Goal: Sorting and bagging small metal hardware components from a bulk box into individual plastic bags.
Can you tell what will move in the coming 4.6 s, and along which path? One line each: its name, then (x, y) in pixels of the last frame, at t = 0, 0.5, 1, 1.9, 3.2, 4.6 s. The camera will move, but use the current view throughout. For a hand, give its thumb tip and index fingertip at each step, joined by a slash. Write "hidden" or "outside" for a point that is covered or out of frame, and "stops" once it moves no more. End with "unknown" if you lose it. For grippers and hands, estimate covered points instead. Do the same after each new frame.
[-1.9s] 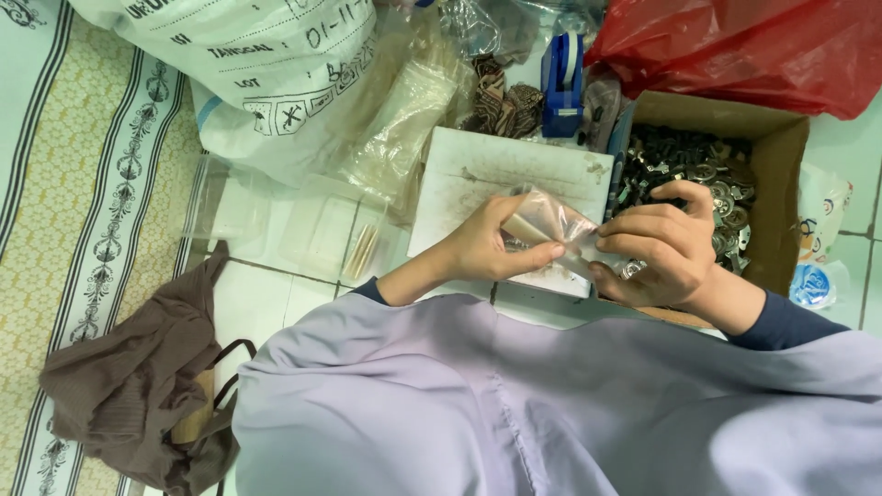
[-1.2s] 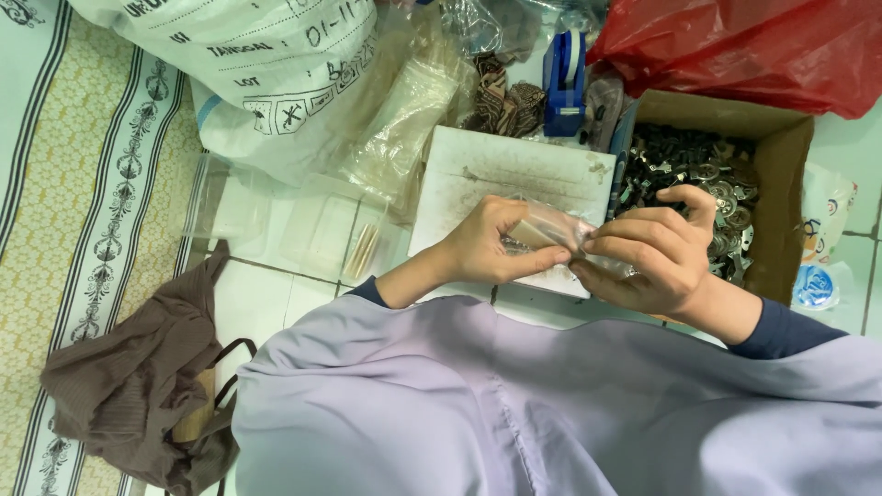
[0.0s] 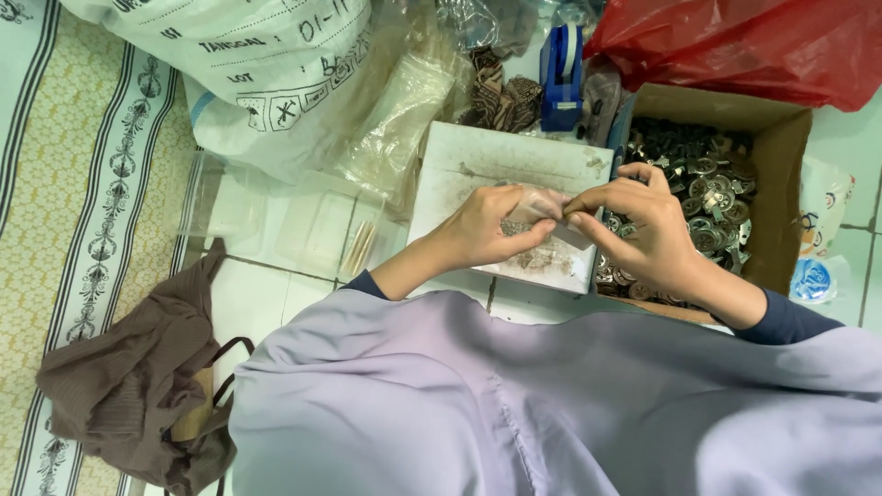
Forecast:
left hand: (552, 227)/(555, 215) (557, 226)/(562, 216) (555, 224)/(551, 213) (550, 220)/(556, 206) (514, 215)/(525, 210) (533, 208)/(538, 196)
right hand: (573, 214)/(569, 212) (570, 215)/(576, 215) (570, 208)/(572, 210) (589, 194)/(568, 207) (595, 205)/(600, 206) (566, 220)/(571, 177)

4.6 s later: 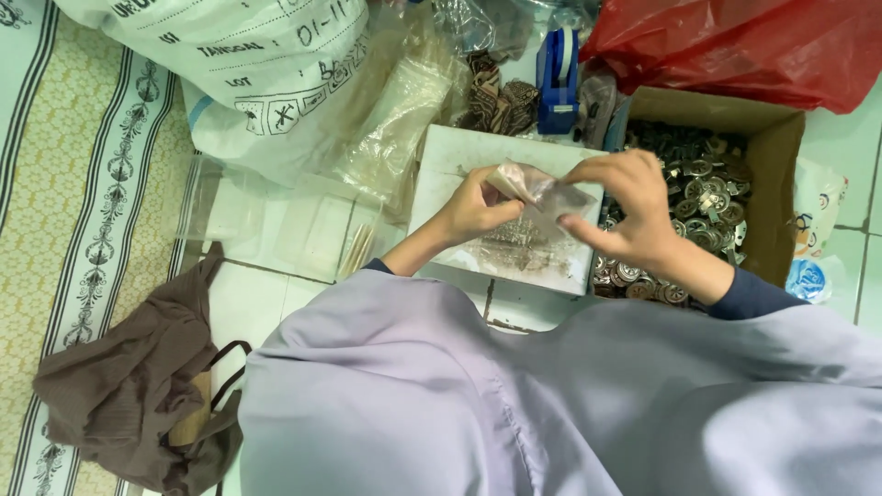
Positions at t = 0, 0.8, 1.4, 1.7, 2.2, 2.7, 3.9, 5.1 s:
small clear plastic bag with cream header strip: (540, 197) (558, 191) (554, 212) (564, 216) (558, 211) (547, 208) (539, 208) (549, 222)
left hand: (529, 208)/(534, 196) (552, 205)/(559, 144) (548, 216)/(558, 177) (556, 233)/(567, 200) (551, 213)/(558, 198) (541, 210)/(546, 196) (544, 203)/(542, 202) (543, 223)/(552, 204)
right hand: (560, 219)/(565, 177) (583, 192)/(573, 185) (596, 201)/(586, 208) (600, 208)/(595, 225) (576, 204)/(584, 190) (569, 194)/(573, 193) (561, 202)/(565, 201) (588, 228)/(582, 233)

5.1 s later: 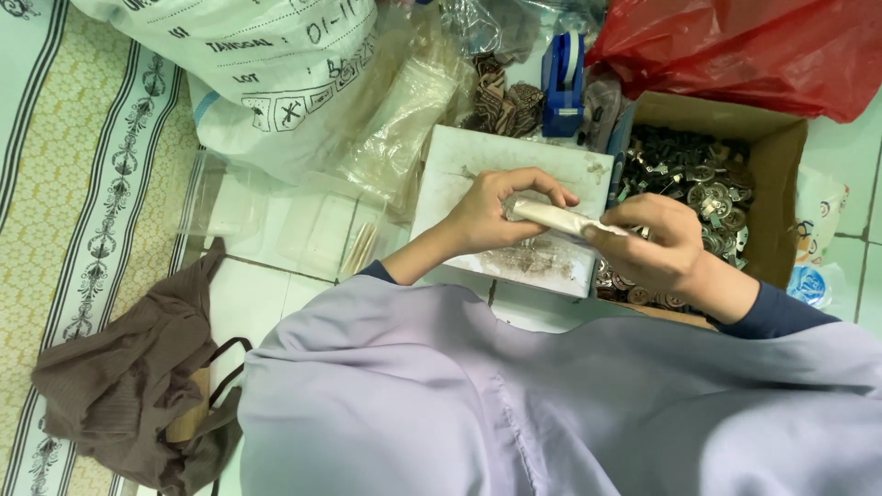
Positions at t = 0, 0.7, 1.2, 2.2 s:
small clear plastic bag with cream header strip: (560, 223) (574, 239) (570, 220) (538, 174)
left hand: (553, 224)/(563, 206) (573, 242)/(577, 227) (563, 215)/(568, 200) (530, 166)/(528, 163)
right hand: (599, 231)/(593, 236) (589, 279)/(603, 230) (594, 221)/(595, 206) (562, 164)/(562, 164)

